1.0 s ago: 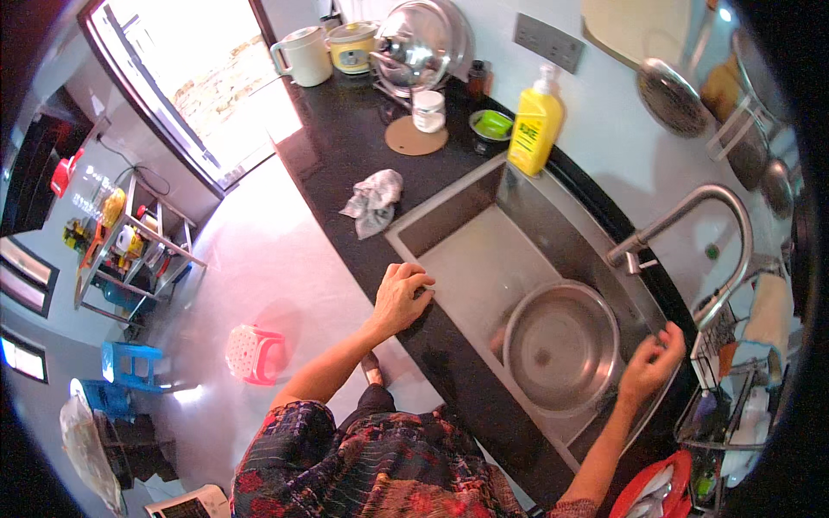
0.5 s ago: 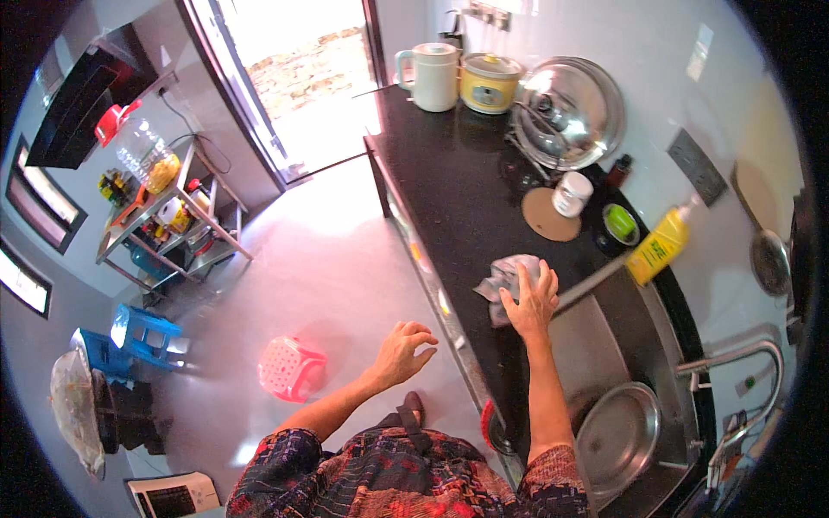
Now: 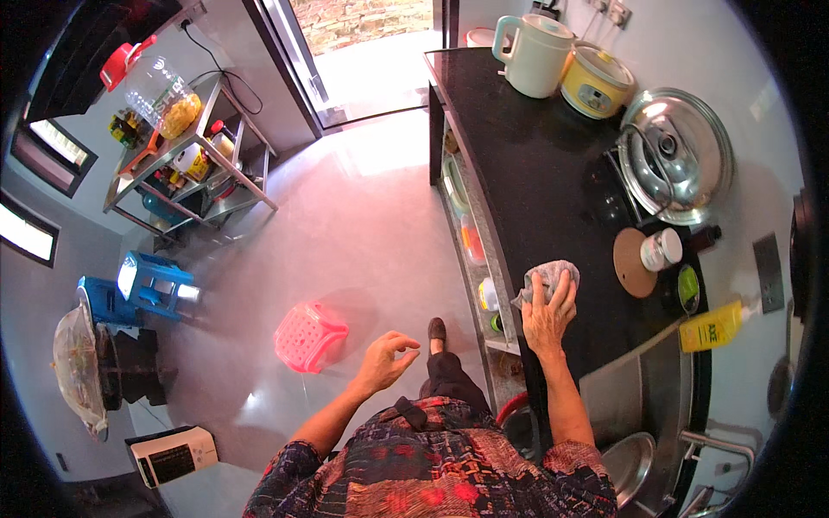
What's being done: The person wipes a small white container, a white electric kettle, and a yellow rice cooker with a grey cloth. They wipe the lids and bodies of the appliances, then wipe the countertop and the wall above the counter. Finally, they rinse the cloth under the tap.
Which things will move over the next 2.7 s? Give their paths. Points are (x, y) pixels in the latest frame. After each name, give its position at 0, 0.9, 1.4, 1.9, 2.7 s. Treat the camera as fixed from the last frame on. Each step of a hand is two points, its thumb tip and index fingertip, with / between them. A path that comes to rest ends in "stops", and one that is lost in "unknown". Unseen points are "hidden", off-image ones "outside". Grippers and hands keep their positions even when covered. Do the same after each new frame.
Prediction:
grey cloth: (548, 281) (464, 104) (460, 66) (489, 49) (468, 98)
left hand: (415, 352)/(415, 345) (379, 221)/(379, 214) (345, 175)/(347, 170) (361, 140)/(364, 136) (316, 154)/(322, 149)
right hand: (529, 302)/(537, 275) (461, 127)/(458, 103) (449, 80)/(453, 66) (493, 58)/(500, 55) (477, 117)/(478, 98)

